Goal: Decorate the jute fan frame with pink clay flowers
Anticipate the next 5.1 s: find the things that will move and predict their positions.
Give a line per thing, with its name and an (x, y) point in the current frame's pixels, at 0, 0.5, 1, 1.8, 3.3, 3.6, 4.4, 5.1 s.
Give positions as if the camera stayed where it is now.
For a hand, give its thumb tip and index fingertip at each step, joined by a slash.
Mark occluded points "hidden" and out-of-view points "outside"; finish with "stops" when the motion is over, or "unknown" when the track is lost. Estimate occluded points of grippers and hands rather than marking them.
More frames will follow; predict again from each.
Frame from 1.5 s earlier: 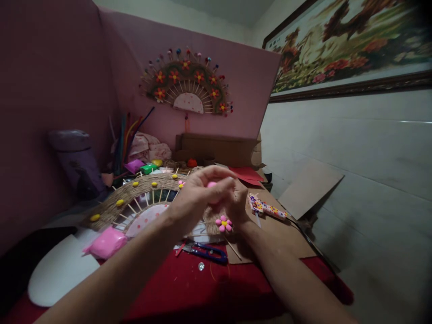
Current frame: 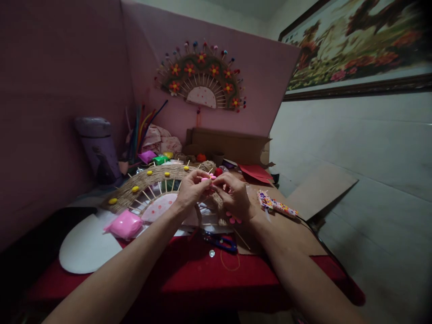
pink clay lump: (207, 180) (207, 180) (207, 181) (208, 179) (204, 183) (195, 175) (192, 180) (206, 190)
left hand: (217, 180)/(210, 179) (215, 180)/(210, 176) (217, 181)/(214, 178) (216, 180)/(212, 178) (216, 185)/(211, 181) (207, 175)/(203, 171) (199, 171)/(198, 174) (216, 176)/(211, 192)
right hand: (213, 186)/(213, 187) (213, 183)/(213, 182) (214, 184)/(212, 183) (214, 184)/(212, 183) (213, 188)/(210, 186) (218, 181)/(218, 182) (220, 176)/(222, 175) (215, 184)/(213, 181)

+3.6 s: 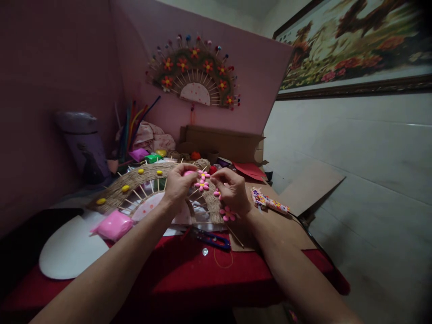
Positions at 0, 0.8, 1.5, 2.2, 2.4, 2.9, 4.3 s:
pink clay lump: (188, 174) (185, 178) (199, 189) stops
left hand: (200, 173)/(197, 169) (193, 169)/(191, 173) (209, 174)/(205, 190) (209, 174)/(206, 189) (209, 173)/(204, 188) (207, 170)/(206, 183) (209, 174)/(206, 186)

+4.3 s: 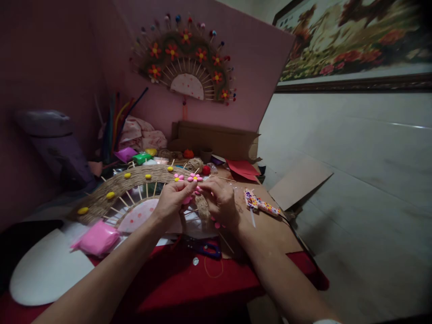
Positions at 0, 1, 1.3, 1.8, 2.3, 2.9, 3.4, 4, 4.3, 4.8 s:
red paper sheet: (243, 170) (243, 170) (243, 170) (237, 166) (237, 161) (191, 120) (157, 126) (167, 133) (171, 142) (169, 144)
pink clay lump: (188, 200) (186, 201) (186, 199) (183, 196) hidden hidden hidden hidden hidden (180, 194)
left hand: (200, 183)/(197, 195) (198, 182)/(197, 193) (196, 180)/(196, 191) (195, 179)/(193, 191) (196, 180)/(193, 193) (193, 180)/(194, 190) (186, 177)/(188, 191) (188, 178)/(190, 192) (187, 177)/(189, 191) (189, 176)/(191, 179)
right hand: (201, 191)/(196, 188) (205, 186)/(202, 176) (236, 166)/(230, 162) (238, 174)/(240, 170) (247, 168)/(246, 166) (205, 131)/(202, 119) (167, 122)/(162, 114) (180, 149)/(178, 150) (193, 150)/(184, 148) (198, 177)/(193, 176)

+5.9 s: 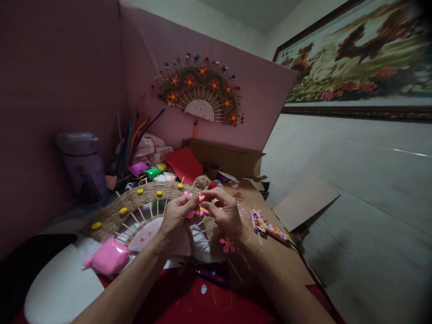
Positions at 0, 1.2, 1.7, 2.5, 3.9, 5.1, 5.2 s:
pink clay lump: (190, 214) (193, 217) (197, 219) (194, 216) (195, 221) stops
left hand: (204, 195)/(202, 203) (206, 201)/(204, 210) (209, 204)/(205, 211) (204, 197)/(202, 199) (210, 204)/(205, 213) stops
right hand: (201, 201)/(199, 197) (209, 206)/(205, 205) (209, 211)/(203, 209) (204, 218)/(195, 215) (210, 209)/(206, 204) stops

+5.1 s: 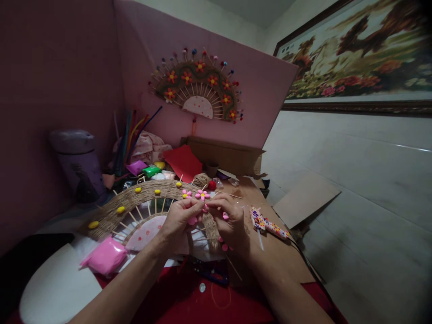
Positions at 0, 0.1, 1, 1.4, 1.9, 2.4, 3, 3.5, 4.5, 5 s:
pink clay lump: (192, 221) (193, 221) (192, 220) hidden hidden hidden hidden hidden (198, 210) (198, 205)
left hand: (207, 202)/(203, 213) (208, 202)/(203, 212) (209, 204)/(207, 209) (182, 193)/(184, 191) (179, 194)/(180, 194) (178, 194)/(179, 194) (173, 197)/(179, 195) (175, 199)/(183, 196) (205, 199)/(206, 193) (207, 203)/(206, 204)
right hand: (209, 207)/(205, 206) (209, 208)/(205, 205) (210, 208)/(206, 203) (217, 201)/(212, 198) (221, 196)/(216, 196) (217, 201)/(212, 199) (217, 202)/(211, 200) (216, 203)/(209, 200) (202, 215)/(199, 207) (208, 209)/(203, 206)

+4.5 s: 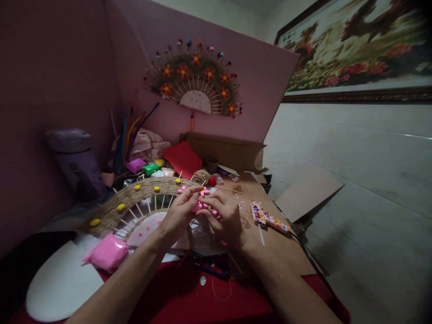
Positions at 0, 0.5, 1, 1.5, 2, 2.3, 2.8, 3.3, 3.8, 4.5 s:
pink clay lump: (196, 206) (197, 201) (196, 201) (196, 202) (195, 203) (193, 203) (192, 206) (190, 216) stops
left hand: (203, 195)/(204, 189) (205, 199)/(204, 199) (205, 199)/(203, 198) (204, 201)/(199, 197) (205, 202)/(200, 199) (207, 205)/(200, 200) (199, 190)/(197, 200) (205, 197)/(199, 210) (207, 199)/(202, 210) (208, 199)/(202, 212)
right hand: (200, 211)/(198, 202) (207, 205)/(202, 201) (202, 206)/(203, 204) (205, 205)/(204, 202) (206, 206)/(200, 203) (204, 208)/(199, 207) (210, 196)/(209, 197) (205, 204)/(202, 200) (205, 205)/(203, 202) (205, 204)/(204, 203)

